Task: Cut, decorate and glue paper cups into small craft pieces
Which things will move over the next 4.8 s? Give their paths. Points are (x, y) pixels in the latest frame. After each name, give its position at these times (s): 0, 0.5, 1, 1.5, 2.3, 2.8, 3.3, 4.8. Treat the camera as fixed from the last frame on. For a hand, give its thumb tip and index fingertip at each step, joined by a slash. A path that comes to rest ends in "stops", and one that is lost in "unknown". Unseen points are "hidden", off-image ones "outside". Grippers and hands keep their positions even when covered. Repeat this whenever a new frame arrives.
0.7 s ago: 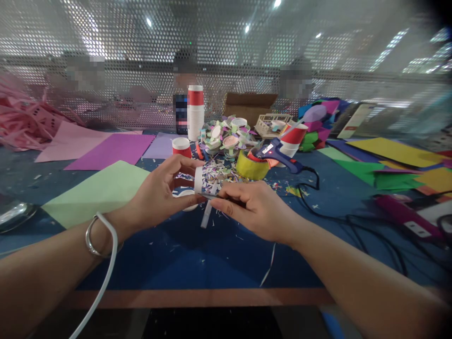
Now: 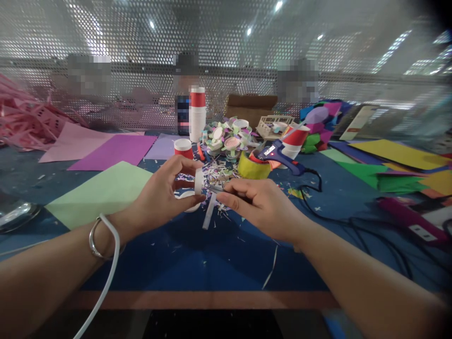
white paper cup base: (199, 182) (201, 185) (200, 188) (207, 212) (210, 214) (209, 217) (208, 223) (207, 216)
left hand: (205, 196)/(202, 169) (201, 197)/(211, 174) (203, 202)/(208, 175) (217, 209)/(218, 217) (218, 207)/(218, 218) (220, 214)/(219, 223) (220, 214)/(217, 229) (218, 206)/(219, 217)
right hand: (216, 196)/(233, 210) (215, 196)/(230, 210) (216, 196)/(236, 212) (214, 203)/(222, 198) (216, 201)/(220, 202) (214, 205)/(221, 206) (213, 206)/(218, 208) (213, 203)/(223, 203)

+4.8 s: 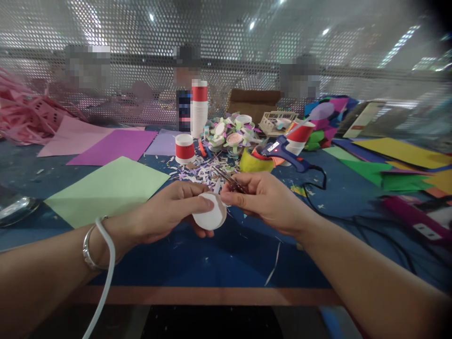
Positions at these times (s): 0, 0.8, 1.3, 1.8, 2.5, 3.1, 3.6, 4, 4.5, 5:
white paper cup base: (210, 212) (209, 215) (210, 216) (212, 219) (210, 205) (207, 202) (210, 218) stops
small metal scissors: (230, 181) (232, 180) (232, 190) (230, 182) (234, 179) (231, 189) (227, 199) stops
left hand: (221, 202)/(222, 213) (221, 208)/(221, 218) (223, 209)/(220, 221) (224, 211)/(219, 225) (210, 209)/(210, 216) (211, 204)/(211, 212) (218, 210)/(222, 216) (214, 211)/(209, 225) (214, 211)/(216, 223) (215, 215)/(210, 226)
right hand: (217, 199)/(226, 199) (222, 201)/(228, 202) (215, 203)/(221, 202) (218, 203)/(224, 202) (222, 202)/(225, 198) (221, 202)/(223, 199) (223, 211)/(220, 207) (222, 208)/(222, 208) (220, 210)/(219, 210) (223, 216)/(225, 214)

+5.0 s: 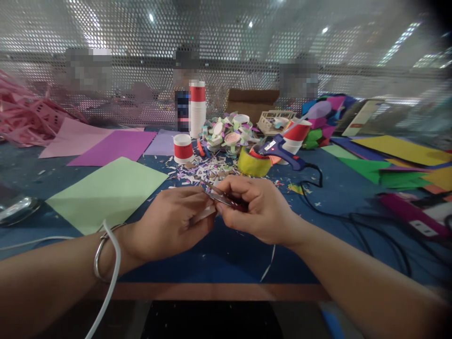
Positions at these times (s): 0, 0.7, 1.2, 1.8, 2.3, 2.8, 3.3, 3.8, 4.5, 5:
white paper cup base: (204, 215) (205, 195) (204, 195) (208, 198) (203, 200) (200, 204) (204, 204) (204, 204) (198, 202) (194, 200)
small metal scissors: (222, 198) (227, 180) (222, 186) (222, 187) (220, 188) (219, 190) (219, 191) (219, 191) (214, 188) (215, 188)
left hand: (211, 213)/(206, 224) (211, 185)/(210, 200) (212, 189)/(217, 197) (215, 193)/(223, 195) (211, 192)/(208, 206) (212, 194)/(202, 211) (214, 196)/(202, 213) (214, 197)/(194, 213) (215, 193)/(199, 206) (212, 193)/(199, 206)
right hand: (218, 213)/(220, 212) (217, 195)/(221, 189) (216, 199)/(220, 193) (217, 200)/(227, 200) (218, 198)/(231, 202) (217, 201)/(232, 204) (216, 202)/(230, 205) (215, 204)/(230, 207) (211, 195)/(228, 207) (210, 193)/(232, 206)

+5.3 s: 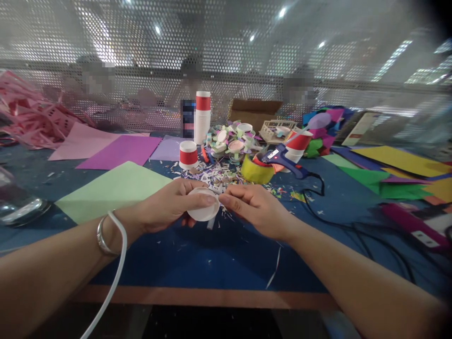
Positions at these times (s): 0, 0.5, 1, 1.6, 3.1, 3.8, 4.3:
white paper cup base: (203, 204) (204, 204) (206, 202) (208, 204) (195, 183) stops
small metal scissors: (221, 194) (221, 192) (221, 190) (222, 190) (224, 185) (221, 191) (222, 188)
left hand: (219, 199)/(207, 210) (220, 197)/(209, 208) (221, 196)/(214, 206) (223, 200)/(215, 210) (205, 186)/(201, 186) (202, 192)/(200, 193) (208, 191)/(205, 191)

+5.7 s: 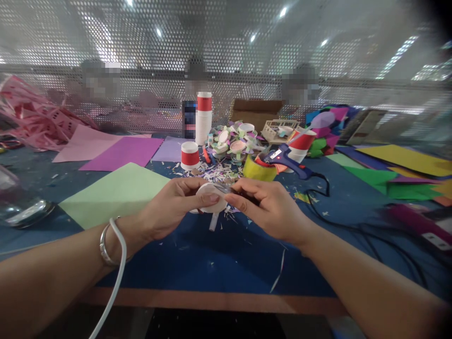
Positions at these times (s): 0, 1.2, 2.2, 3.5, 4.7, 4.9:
white paper cup base: (211, 198) (210, 193) (212, 193) (207, 192) (230, 213) (230, 213)
small metal scissors: (228, 190) (239, 182) (231, 186) (237, 189) (241, 190) (240, 191)
left hand: (224, 197)/(221, 201) (215, 199)/(213, 191) (220, 200)/(216, 191) (210, 190)/(210, 193) (200, 197)/(197, 191) (196, 191)/(193, 195)
right hand: (226, 197)/(237, 208) (229, 188)/(247, 197) (229, 191)/(244, 204) (230, 193)/(247, 202) (236, 196)/(247, 197) (230, 195)/(244, 199)

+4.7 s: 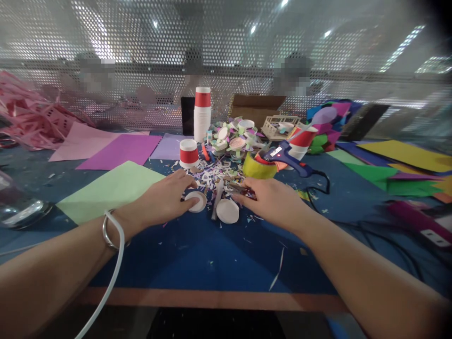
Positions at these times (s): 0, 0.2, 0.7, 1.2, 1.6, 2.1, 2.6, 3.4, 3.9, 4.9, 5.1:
white paper cup base: (196, 202) (195, 203) (214, 199) (219, 205) (216, 210) (204, 180) (207, 187) (211, 190) (208, 188) stops
small metal scissors: (240, 188) (239, 190) (233, 185) (232, 183) (234, 188) (229, 183) (225, 192) (225, 192) (224, 195) stops
left hand: (198, 196)/(196, 191) (195, 191)/(191, 195) (213, 186)/(208, 186) (220, 192)/(223, 193) (224, 220)/(226, 194) (213, 195)/(207, 169) (208, 199)/(215, 178) (213, 208)/(218, 179) (214, 203)/(214, 177) stops
right hand: (235, 195)/(247, 196) (229, 194)/(243, 198) (221, 192)/(231, 196) (223, 193)/(229, 195) (222, 198)/(229, 199) (226, 192)/(226, 198) (221, 199)/(229, 209) (226, 197)/(233, 209) (223, 202)/(229, 212) (219, 206)/(227, 214) (220, 205)/(226, 214)

